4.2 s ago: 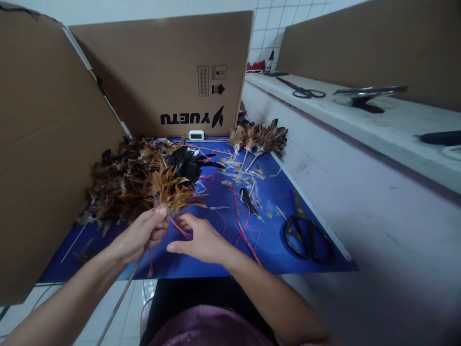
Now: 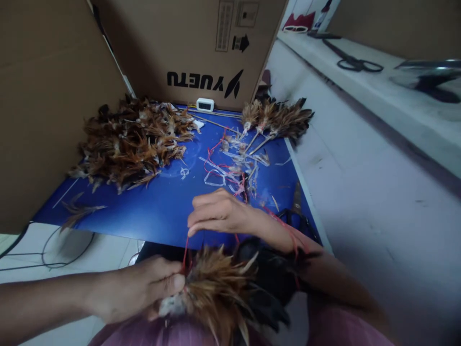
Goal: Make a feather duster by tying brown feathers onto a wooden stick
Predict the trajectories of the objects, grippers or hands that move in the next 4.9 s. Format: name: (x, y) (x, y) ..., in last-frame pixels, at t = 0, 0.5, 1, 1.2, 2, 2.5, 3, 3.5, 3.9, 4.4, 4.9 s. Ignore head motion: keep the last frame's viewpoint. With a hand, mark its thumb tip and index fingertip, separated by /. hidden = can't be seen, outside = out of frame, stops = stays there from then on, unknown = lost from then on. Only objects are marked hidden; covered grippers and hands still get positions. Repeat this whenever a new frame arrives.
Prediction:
feather duster on wooden stick: hidden hidden outside (17, 75) (107, 136) (122, 152) (121, 156) (120, 161) (118, 164) (108, 167) (88, 172)
red string: (187, 252) (173, 156) (148, 133) (172, 149) (119, 169) (131, 180) (133, 182) (136, 188) (136, 190) (130, 197) (120, 202)
right hand: (188, 231)/(188, 229) (226, 149)/(224, 157) (244, 156)/(242, 161) (253, 162)/(251, 166) (125, 174)/(127, 180) (140, 183)/(138, 188) (142, 186)/(141, 190) (147, 190)/(145, 194) (146, 193)/(143, 197) (144, 202)/(139, 207) (177, 156)/(168, 151)

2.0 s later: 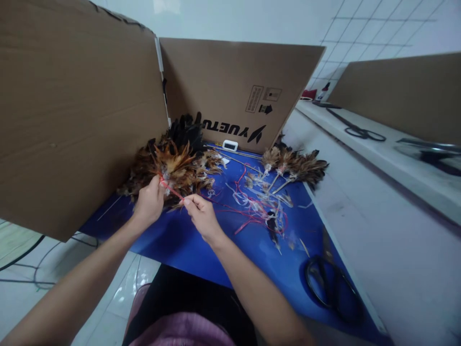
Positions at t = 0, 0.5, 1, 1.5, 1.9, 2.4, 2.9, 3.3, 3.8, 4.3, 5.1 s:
feather duster on wooden stick: (171, 167) (179, 181) (174, 184) (175, 188) (173, 190) (165, 191) (149, 194) (153, 190) (177, 176) (199, 165) (202, 176)
red string: (177, 195) (180, 206) (182, 208) (179, 212) (179, 214) (174, 220) (168, 224) (170, 221) (195, 206) (211, 198) (213, 208)
brown feather tuft: hidden hidden hidden hidden hidden hidden hidden (201, 179) (216, 186) (220, 182) (233, 165)
left hand: (164, 184)/(163, 191) (176, 197)/(171, 206) (167, 196)/(167, 208) (170, 199)/(167, 216) (169, 201)/(165, 217) (163, 203)/(152, 217) (144, 209)/(134, 226) (148, 207)/(138, 222) (174, 187)/(166, 201) (196, 173)/(188, 189) (201, 182)/(194, 194)
right hand: (183, 200)/(179, 206) (188, 209)/(183, 213) (190, 212)/(186, 216) (189, 216)/(185, 220) (188, 218)/(183, 222) (185, 227)/(180, 232) (210, 187)/(201, 182) (209, 178)/(206, 178) (229, 187)/(223, 185) (220, 186)/(221, 183) (242, 166)/(241, 167)

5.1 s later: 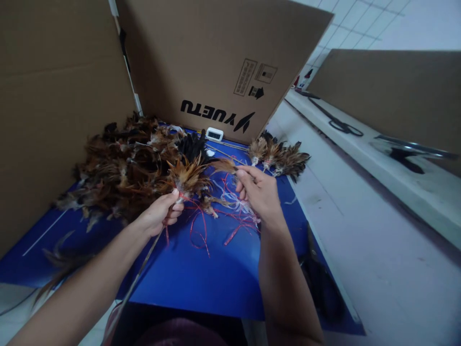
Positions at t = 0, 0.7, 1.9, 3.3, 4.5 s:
feather duster on wooden stick: (184, 180) (183, 179) (186, 184) (191, 185) (193, 187)
red string: (200, 221) (200, 221) (198, 226) (196, 240) (205, 236)
brown feather tuft: (225, 167) (207, 176) (202, 185) stops
left hand: (183, 188)/(174, 203) (181, 188)/(174, 203) (184, 192)/(179, 206) (190, 196)/(189, 210) (198, 208)/(187, 212)
right hand: (238, 169)/(234, 169) (211, 188)/(214, 185) (198, 195)/(200, 195) (185, 200)/(193, 204) (191, 199)/(193, 208)

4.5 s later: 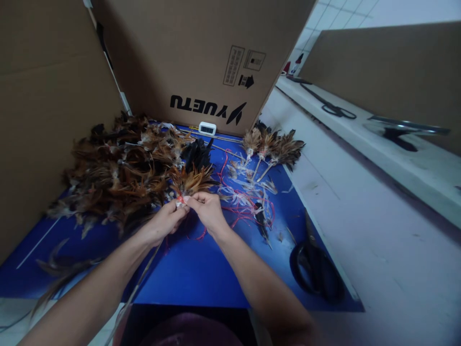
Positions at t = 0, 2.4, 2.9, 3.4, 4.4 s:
feather duster on wooden stick: (187, 185) (234, 247) (227, 297) (206, 242) (176, 164)
red string: (203, 233) hidden hidden (188, 208) (218, 194)
left hand: (193, 205)/(183, 211) (220, 273)/(203, 285) (200, 317)/(194, 327) unknown

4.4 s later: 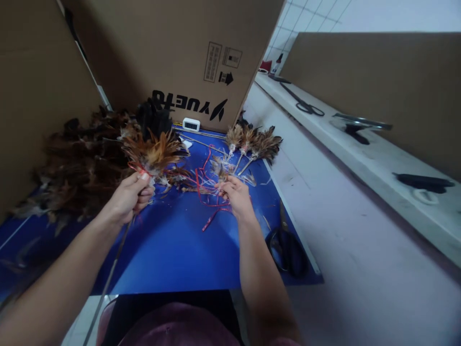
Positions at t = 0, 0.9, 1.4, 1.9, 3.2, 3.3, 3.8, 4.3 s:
feather duster on wooden stick: (153, 158) (131, 158) (134, 161) hidden (168, 171) (168, 171) (169, 170) (169, 181)
red string: (198, 187) (163, 202) (161, 204) hidden (150, 179) (150, 180) (147, 180) (145, 180)
brown feather tuft: hidden (172, 172) (168, 171) (161, 155) (158, 179) (159, 179) (159, 179) (176, 184)
left hand: (154, 174)/(142, 185) (136, 172)/(129, 182) (139, 173)/(133, 182) unknown
right hand: (221, 185)/(221, 181) (178, 171)/(175, 170) (174, 170)/(176, 164) (173, 155)/(172, 150) (166, 191)/(165, 195) (166, 191)/(166, 195) (166, 191)/(162, 189) (176, 203)/(180, 205)

